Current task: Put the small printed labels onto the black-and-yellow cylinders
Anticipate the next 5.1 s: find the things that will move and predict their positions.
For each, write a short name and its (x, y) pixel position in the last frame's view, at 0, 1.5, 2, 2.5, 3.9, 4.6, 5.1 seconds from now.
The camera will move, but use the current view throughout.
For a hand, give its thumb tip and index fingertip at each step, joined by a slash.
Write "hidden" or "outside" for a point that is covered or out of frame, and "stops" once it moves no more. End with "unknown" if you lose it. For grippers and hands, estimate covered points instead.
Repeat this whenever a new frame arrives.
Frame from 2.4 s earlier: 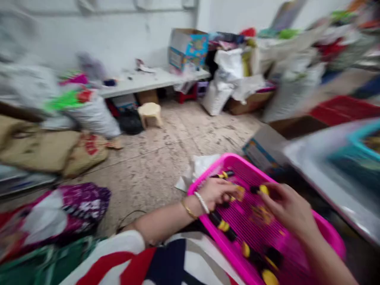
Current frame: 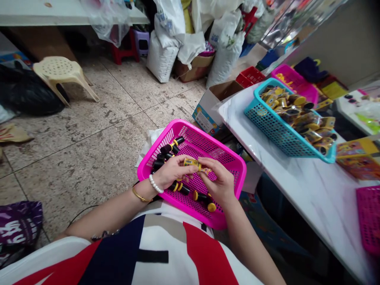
black-and-yellow cylinder: (193, 165) (194, 174) hidden hidden hidden hidden hidden
small yellow printed label: (190, 164) (192, 174) hidden hidden hidden hidden hidden
small yellow printed label: hidden hidden hidden hidden (206, 163) (202, 158) (198, 153)
left hand: (198, 167)/(196, 163) (200, 163)/(192, 173) unknown
right hand: (202, 171)/(199, 161) (195, 179)/(196, 172) outside (326, 163)/(312, 159) (212, 163)/(208, 155) unknown

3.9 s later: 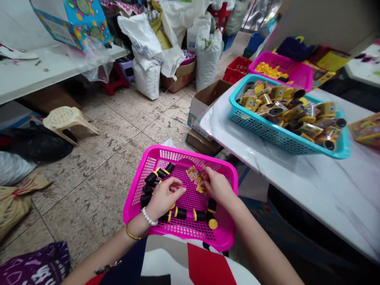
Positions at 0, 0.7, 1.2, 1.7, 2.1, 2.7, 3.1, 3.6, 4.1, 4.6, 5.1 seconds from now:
small yellow printed label: (201, 182) (192, 181) (183, 179) (175, 191) (177, 188) (184, 186) (180, 194) (182, 190) (179, 188) (157, 179) (147, 174)

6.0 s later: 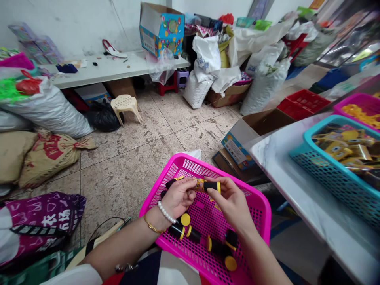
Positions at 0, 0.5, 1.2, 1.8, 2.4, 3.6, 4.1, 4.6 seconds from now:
small yellow printed label: (199, 185) (201, 188) (202, 190) (202, 189) (201, 189) (198, 192) (198, 188) (207, 198)
black-and-yellow cylinder: (212, 187) (214, 189) (215, 191) (213, 191) (210, 192) (201, 194) (200, 190) (208, 199)
left hand: (198, 181)/(196, 183) (198, 183)/(198, 185) (200, 186)/(199, 187) (200, 187)/(200, 189) (199, 186)/(198, 188) (205, 194)/(203, 188) (205, 190)/(204, 190) (207, 191)/(203, 198)
right hand: (208, 188)/(212, 183) (210, 191)/(214, 185) (211, 192)/(212, 182) (210, 193)/(211, 187) (207, 197)/(208, 187) (205, 199)/(206, 191) (205, 195)/(206, 193) (206, 203)/(207, 190)

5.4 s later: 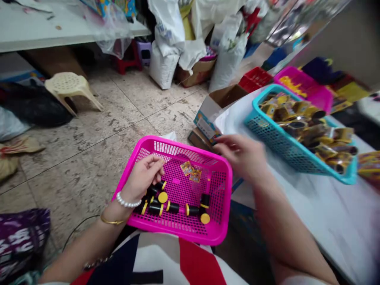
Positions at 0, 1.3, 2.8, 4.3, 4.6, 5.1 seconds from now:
small yellow printed label: (195, 175) (177, 173) (175, 172) (177, 177) (178, 182) (176, 184)
black-and-yellow cylinder: (173, 207) (173, 207) (191, 172) (179, 177) (180, 181) (179, 185)
left hand: (167, 161)/(165, 165) (173, 170)/(173, 173) (172, 170)/(173, 171) (182, 175)/(180, 173) (183, 173)/(181, 176) (180, 170)/(181, 184)
right hand: (221, 144)/(222, 141) (182, 169)/(182, 177) (193, 175)/(193, 168) (183, 182)/(183, 168) (186, 187)/(184, 175) (184, 185)/(183, 180)

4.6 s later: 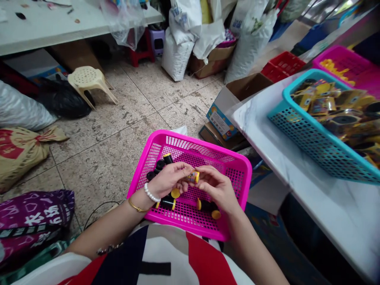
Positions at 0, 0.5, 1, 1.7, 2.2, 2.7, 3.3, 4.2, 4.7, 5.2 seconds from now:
small yellow printed label: hidden hidden (214, 172) (202, 173) (194, 173) (197, 172) (190, 168) (192, 170) (192, 172) (189, 172)
black-and-yellow cylinder: (204, 205) (204, 205) (204, 205) (204, 205) (204, 205) (204, 205) hidden hidden (203, 173) (199, 175)
left hand: (196, 169)/(193, 172) (193, 166)/(192, 180) (205, 190)/(203, 188) (195, 170)/(192, 171) (191, 174)/(187, 176) (191, 169)/(190, 175) (189, 167)/(186, 168) (189, 170)/(184, 170) (191, 170)/(188, 170) (195, 174)/(192, 171)
right hand: (198, 183)/(197, 171) (196, 182)/(196, 176) (295, 138)/(300, 128) (206, 172)/(208, 169) (198, 173)/(201, 164) (202, 168)/(200, 177) (194, 192)/(190, 186) unknown

